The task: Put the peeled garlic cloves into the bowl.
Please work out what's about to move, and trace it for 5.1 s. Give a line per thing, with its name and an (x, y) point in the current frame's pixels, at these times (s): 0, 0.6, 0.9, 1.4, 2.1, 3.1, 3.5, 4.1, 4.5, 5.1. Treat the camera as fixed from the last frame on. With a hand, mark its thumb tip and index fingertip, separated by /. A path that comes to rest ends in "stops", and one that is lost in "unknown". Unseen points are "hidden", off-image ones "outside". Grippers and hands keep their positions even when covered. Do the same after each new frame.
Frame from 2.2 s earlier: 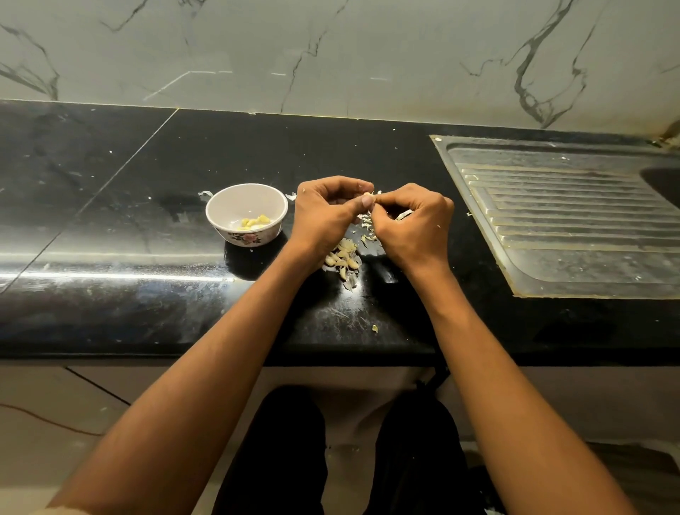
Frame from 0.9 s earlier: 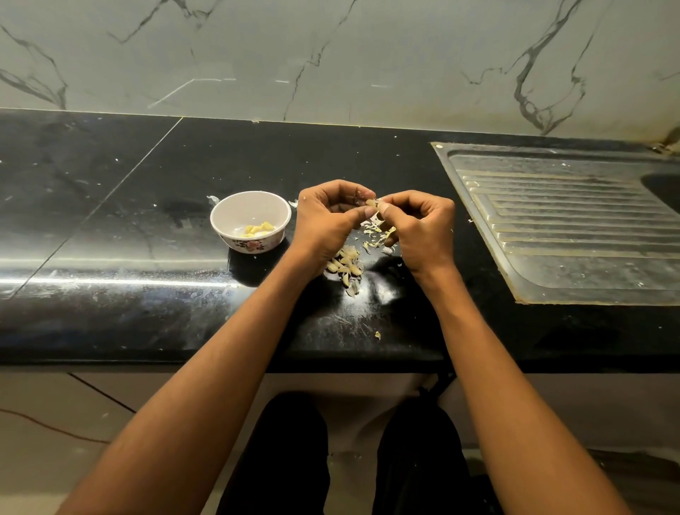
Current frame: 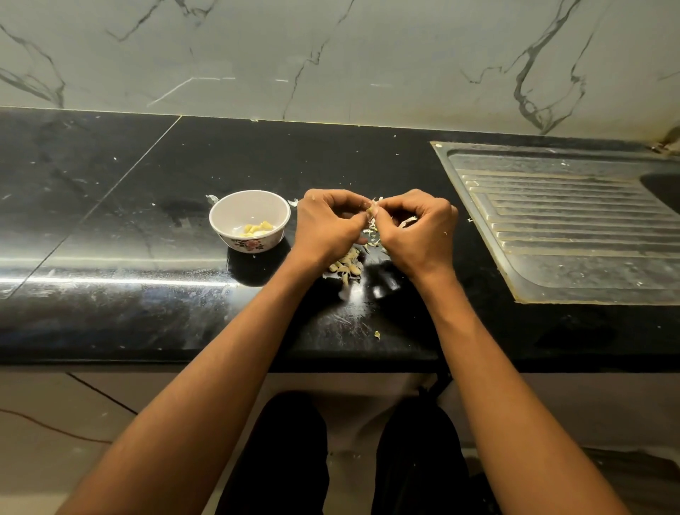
right hand: (378, 207)/(377, 206) (378, 209)/(373, 211) (377, 213)/(373, 211) (380, 209)/(376, 213) (390, 201)/(386, 217) (375, 210)/(374, 209) (376, 208)/(374, 211) (378, 215)/(373, 213) (378, 219)/(372, 218) (379, 209)/(378, 208)

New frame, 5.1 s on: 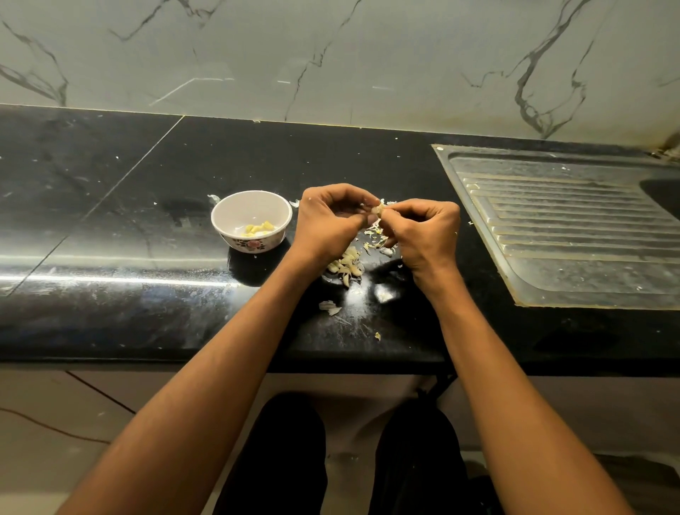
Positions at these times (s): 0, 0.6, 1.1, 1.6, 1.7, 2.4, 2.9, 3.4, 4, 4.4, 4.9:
small garlic clove: (377, 210) (377, 201) (373, 197) (376, 204) (375, 204) (376, 207) (378, 205) (381, 204) (377, 203) (373, 201) (369, 204)
left hand: (371, 220)/(374, 204) (373, 211)/(380, 196) (371, 205)/(373, 190) (373, 211)/(374, 199) (373, 211)/(373, 198) (371, 214)/(372, 201) (375, 213)/(373, 195) (373, 209)/(376, 204) (370, 202)/(373, 199) (371, 200)/(367, 202) (366, 199)/(366, 203)
right hand: (381, 211)/(380, 210) (385, 209)/(382, 209) (385, 205)/(381, 206) (382, 204)/(380, 206) (380, 203)/(379, 205) (379, 209)/(377, 210) (382, 208)/(378, 209) (386, 202)/(381, 209) (395, 201)/(388, 214) (392, 228)/(389, 225) (373, 213)/(370, 206)

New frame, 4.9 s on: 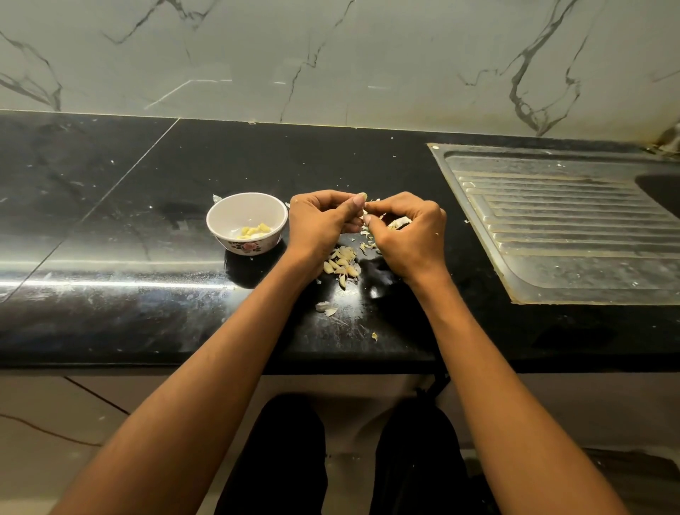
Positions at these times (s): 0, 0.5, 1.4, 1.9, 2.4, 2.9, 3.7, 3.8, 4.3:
left hand: (361, 199)/(361, 203) (367, 210)/(370, 205) (365, 213)/(371, 206) (367, 213)/(371, 207) (367, 205)/(373, 210) (363, 204)/(372, 212) (361, 200)/(369, 208) (363, 201)/(371, 206) (367, 205)/(373, 201)
right hand: (368, 213)/(366, 206) (376, 211)/(372, 206) (378, 205)/(377, 207) (380, 207)/(379, 211) (378, 207)/(377, 212) (379, 207)/(378, 212) (376, 208)/(375, 217) (378, 207)/(377, 215) (373, 202)/(374, 208)

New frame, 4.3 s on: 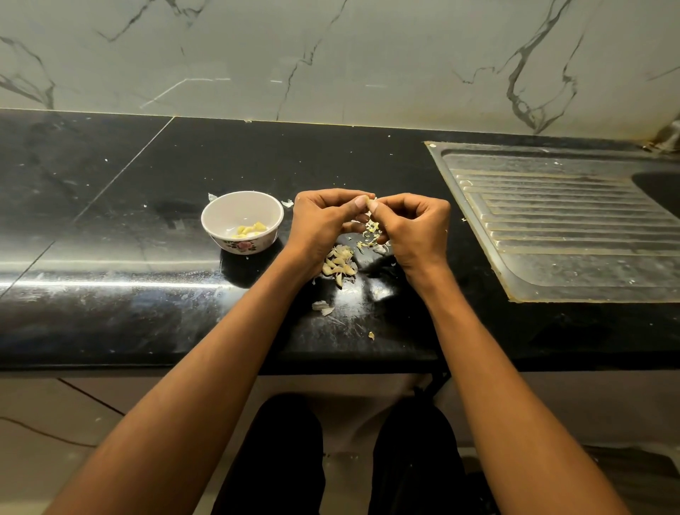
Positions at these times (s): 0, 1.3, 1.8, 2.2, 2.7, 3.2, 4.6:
right hand: (370, 200)/(371, 206) (372, 206)/(375, 212) (377, 210)/(377, 214) (384, 204)/(381, 209) (370, 203)/(371, 204) (373, 208)/(373, 208) (385, 206)/(379, 211)

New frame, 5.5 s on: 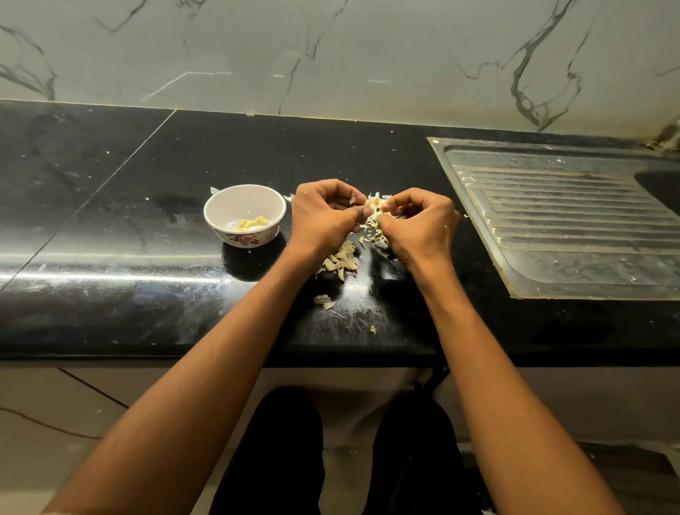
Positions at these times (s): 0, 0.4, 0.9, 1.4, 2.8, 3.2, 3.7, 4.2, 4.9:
small garlic clove: (368, 208) (369, 207) (367, 207) (366, 209) (250, 194) (244, 193) hidden hidden hidden
left hand: (368, 213)/(362, 206) (369, 213)/(361, 206) (368, 215)/(362, 207) (366, 216)/(362, 208) (351, 209)/(342, 223) (333, 216)/(356, 218) (346, 212)/(342, 189) (329, 177)/(358, 193) (330, 192)/(351, 201)
right hand: (379, 215)/(381, 212) (383, 205)/(381, 201) (394, 206)/(399, 227) (379, 203)/(377, 191) (267, 194)/(242, 187) (251, 187)/(236, 182) (282, 165)/(270, 152) (352, 240)/(361, 240) (333, 260)/(328, 251)

